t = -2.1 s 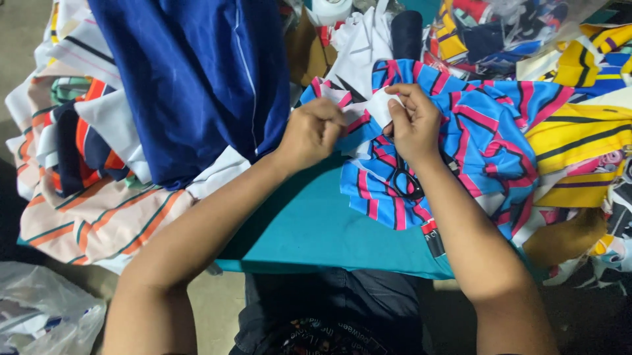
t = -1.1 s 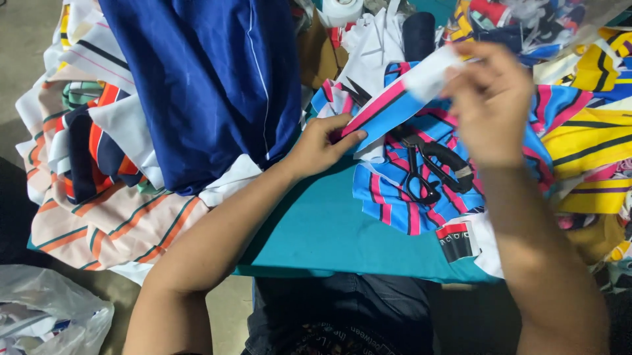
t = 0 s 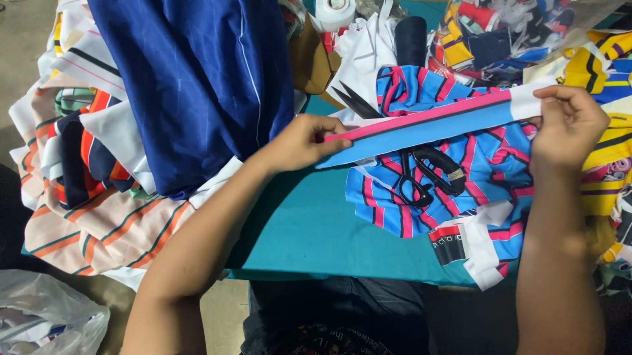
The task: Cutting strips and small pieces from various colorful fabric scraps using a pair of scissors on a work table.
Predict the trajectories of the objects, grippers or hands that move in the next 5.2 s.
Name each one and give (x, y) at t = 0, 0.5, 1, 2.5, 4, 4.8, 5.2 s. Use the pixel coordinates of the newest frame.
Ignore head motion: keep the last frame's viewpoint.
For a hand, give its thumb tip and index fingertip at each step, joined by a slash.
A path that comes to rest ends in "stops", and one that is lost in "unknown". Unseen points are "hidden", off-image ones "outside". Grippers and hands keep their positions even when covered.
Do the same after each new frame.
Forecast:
blue and pink striped fabric strip: (425, 126) (401, 152) (401, 174) (396, 172) (316, 189) (334, 191) (346, 168)
left hand: (349, 145)/(352, 146) (286, 175)/(260, 183) (281, 197)/(262, 208) (280, 187)/(281, 194) (288, 194)/(280, 192) (298, 172)/(305, 172) (296, 127)/(300, 121)
right hand: (547, 97)/(536, 91) (541, 118)/(546, 115) (516, 148)/(541, 139) (526, 130)/(530, 129) (320, 195)/(307, 162) (339, 203)/(331, 196) (371, 191)/(399, 197)

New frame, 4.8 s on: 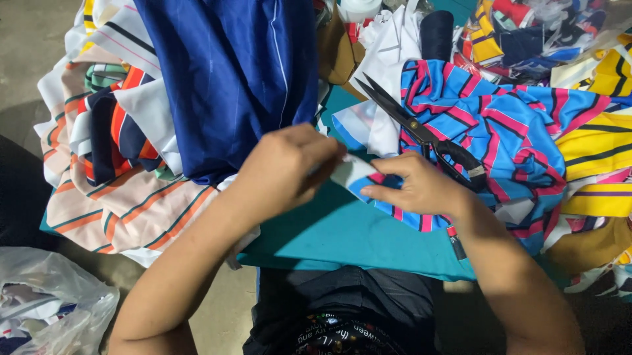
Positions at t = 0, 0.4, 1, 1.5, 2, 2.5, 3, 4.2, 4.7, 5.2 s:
blue and pink striped fabric strip: (363, 180) (375, 159) (371, 157) (388, 164) (375, 168) (362, 180) (345, 166) (369, 142) (365, 139) (369, 134)
left hand: (332, 160)/(339, 159) (329, 114)/(334, 108) (326, 122)/(333, 118) (330, 143)/(334, 135) (324, 138)/(331, 132) (330, 149)/(335, 143) (334, 142)/(333, 139) (360, 115)/(362, 98) (367, 123)/(370, 109) (372, 130)/(374, 118)
right hand: (365, 194)/(358, 186) (397, 183)/(426, 191) (402, 189)/(404, 191) (431, 180)/(428, 186) (418, 178)/(417, 147) (403, 191)/(376, 181) (362, 172)/(351, 170) (371, 132)/(366, 125) (370, 129)/(368, 121) (371, 132)/(380, 113)

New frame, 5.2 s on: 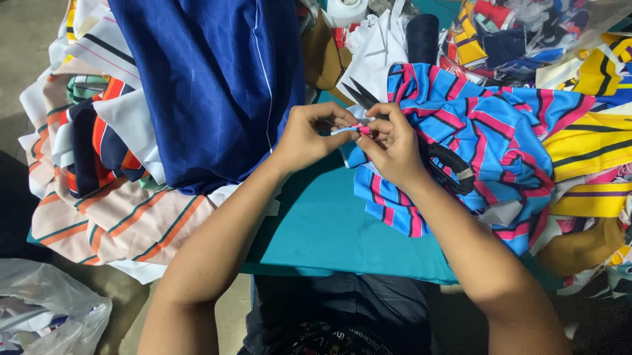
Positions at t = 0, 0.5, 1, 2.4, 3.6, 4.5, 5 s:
blue and pink striped fabric strip: (355, 138) (357, 136) (349, 146) (348, 144) (356, 123) stops
left hand: (359, 135)/(359, 123) (344, 119)/(356, 99) (340, 143)/(351, 134) (339, 144)/(349, 135) (331, 118)/(339, 116) (337, 121)/(341, 116) (337, 124)/(341, 119)
right hand: (358, 137)/(366, 118) (347, 140)/(355, 138) (350, 150)/(350, 145) (353, 149)/(352, 140) (366, 127)/(370, 120) (370, 121)/(378, 111) (373, 118)/(376, 115)

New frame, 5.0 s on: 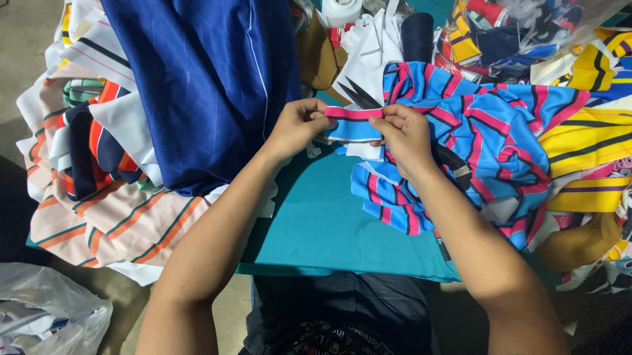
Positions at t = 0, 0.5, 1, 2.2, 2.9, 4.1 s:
left hand: (334, 123)/(338, 117) (339, 124)/(345, 123) (341, 129)/(346, 127) (347, 128)/(344, 119) (348, 133)/(345, 122) (349, 126)/(356, 118)
right hand: (371, 116)/(374, 113) (364, 121)/(373, 112) (355, 130)/(358, 115) (352, 129)/(360, 117) (351, 131)/(357, 119) (353, 127)/(353, 120)

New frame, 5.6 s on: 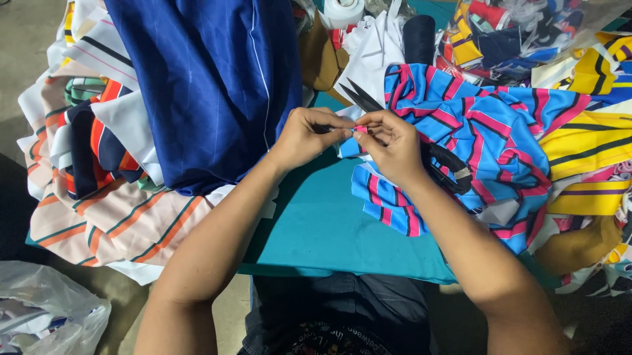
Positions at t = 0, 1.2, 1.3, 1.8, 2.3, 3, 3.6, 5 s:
blue and pink striped fabric strip: (354, 139) (351, 128) (353, 129) (352, 133) (358, 137) (353, 129) (353, 132) (356, 127)
left hand: (352, 130)/(357, 123) (348, 132)/(350, 123) (352, 133)/(351, 126) (348, 133)/(351, 118) (342, 122)/(345, 113) (353, 134)/(353, 133) (353, 133)/(355, 119) (352, 124)/(356, 114)

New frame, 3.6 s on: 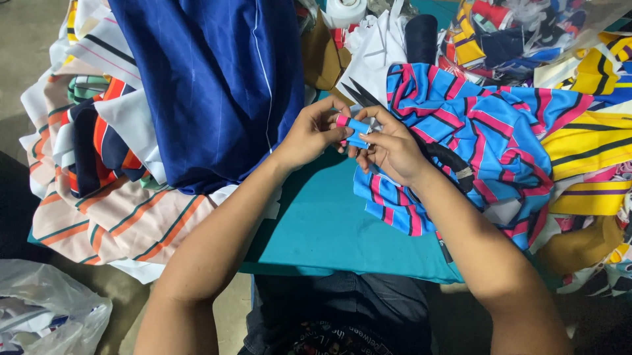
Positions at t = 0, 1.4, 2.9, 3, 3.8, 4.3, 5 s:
blue and pink striped fabric strip: (355, 132) (358, 126) (367, 113) (365, 115) (362, 124) (362, 126) (363, 131)
left hand: (355, 133)/(358, 119) (354, 123)/(358, 114) (352, 112)/(362, 92) (351, 111)/(362, 91) (363, 124)/(365, 111) (355, 121)/(356, 116) (359, 128)/(358, 124)
right hand: (360, 134)/(356, 116) (354, 139)/(356, 116) (376, 121)/(383, 108) (371, 124)/(377, 108) (362, 120)/(354, 124) (359, 127)/(358, 122) (362, 130)/(356, 121)

